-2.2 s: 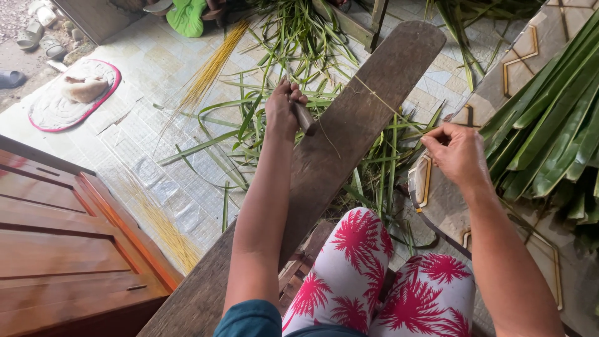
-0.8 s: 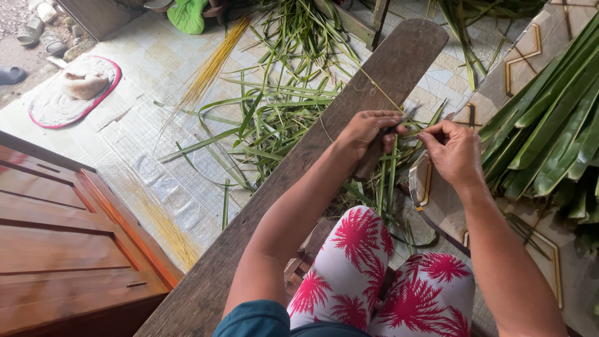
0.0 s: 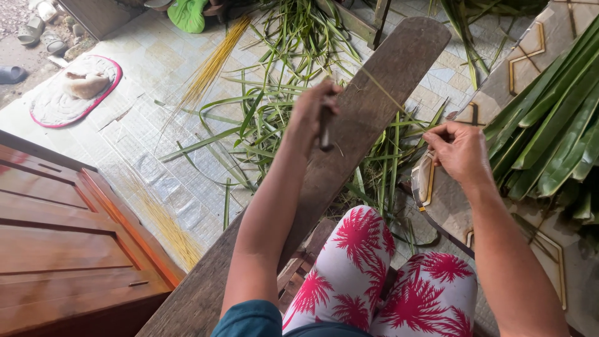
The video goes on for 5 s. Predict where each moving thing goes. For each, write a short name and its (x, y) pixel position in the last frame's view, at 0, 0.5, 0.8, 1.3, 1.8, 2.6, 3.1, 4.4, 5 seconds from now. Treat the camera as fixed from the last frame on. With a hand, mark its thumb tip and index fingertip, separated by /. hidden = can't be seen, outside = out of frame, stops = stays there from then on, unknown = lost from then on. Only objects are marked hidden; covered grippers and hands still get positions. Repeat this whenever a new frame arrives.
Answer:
wooden-handled knife: (325, 114) (388, 148) (383, 144) (355, 122) (299, 102) (393, 150) (369, 134) (391, 152) (353, 126)
thin palm leaf midrib: (369, 76) (368, 73) (370, 71) (361, 83) (356, 92) (370, 76) (365, 78) (372, 77) (362, 82)
left hand: (329, 79)/(335, 79) (402, 131)/(408, 127) (397, 125)/(405, 121) (361, 98)/(370, 93) (289, 75)/(290, 69) (406, 131)/(415, 127) (380, 110)/(388, 104) (406, 132)/(415, 126) (361, 97)/(369, 90)

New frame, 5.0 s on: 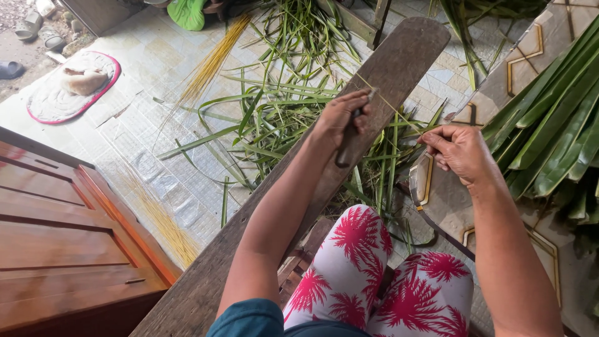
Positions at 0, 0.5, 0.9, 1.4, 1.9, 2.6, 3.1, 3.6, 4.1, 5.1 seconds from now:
wooden-handled knife: (354, 124) (327, 114) (391, 148) (348, 122) (385, 151) (385, 148) (366, 140) (359, 131) (282, 102) (253, 146)
thin palm leaf midrib: (363, 81) (365, 81) (370, 77) (362, 84) (374, 69) (377, 67) (369, 73) (365, 80) (352, 106) (395, 51)
left hand: (362, 96)/(371, 89) (324, 80)/(328, 83) (405, 127)/(415, 120) (354, 92)/(362, 85) (402, 124)/(411, 120) (400, 121)/(410, 117) (381, 110)/(390, 105) (371, 103)/(381, 101) (278, 70)/(285, 63) (282, 131)/(283, 132)
right hand: (426, 136)/(422, 139) (429, 136)/(428, 137) (429, 132)/(429, 128) (423, 137)/(422, 136) (430, 132)/(425, 136) (427, 132)/(423, 138) (427, 134)/(422, 141) (424, 139)/(419, 145) (427, 149)/(423, 160) (447, 126)/(442, 135)

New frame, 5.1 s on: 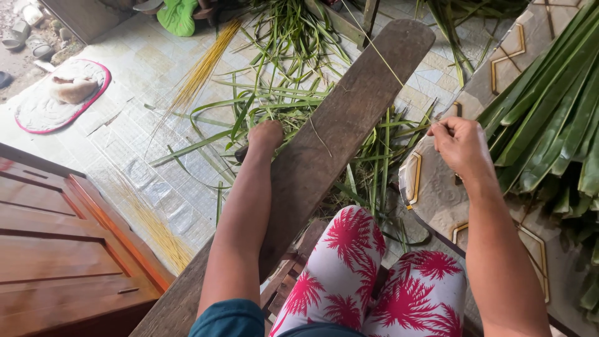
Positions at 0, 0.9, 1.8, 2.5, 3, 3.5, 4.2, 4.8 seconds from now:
wooden-handled knife: (245, 151) (255, 138) (337, 109) (386, 139) (390, 146) (396, 148) (386, 143) (364, 132)
thin palm leaf midrib: (380, 55) (396, 47) (363, 86) (374, 74) (365, 79) (363, 76) (370, 73) (360, 78)
left hand: (274, 135)/(275, 137) (277, 103)/(271, 92) (342, 77)/(345, 70) (397, 117)/(403, 106) (402, 127)/(408, 117) (410, 130)/(416, 121) (403, 126)/(408, 121) (377, 109)/(380, 104)
right hand: (433, 127)/(428, 136) (440, 118)/(433, 124) (421, 134)/(417, 138) (425, 131)/(426, 125) (424, 131)/(423, 123) (420, 136)/(420, 130) (418, 135)/(417, 133) (413, 138)/(411, 137)

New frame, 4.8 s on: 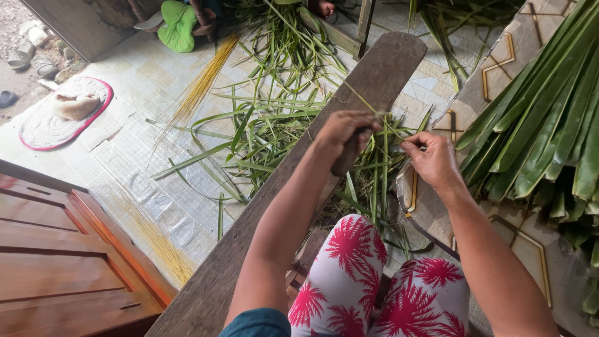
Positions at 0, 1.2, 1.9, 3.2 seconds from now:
wooden-handled knife: (356, 140) (354, 138) (333, 137) (361, 139)
thin palm leaf midrib: (350, 88) (349, 88) (364, 79) (356, 87)
left hand: (368, 117)/(370, 112) (364, 118)/(369, 110) (343, 102)/(348, 102) (370, 116)/(373, 113)
right hand: (403, 145)/(402, 144) (404, 146)/(403, 144) (417, 138)/(411, 140) (405, 143)/(401, 147)

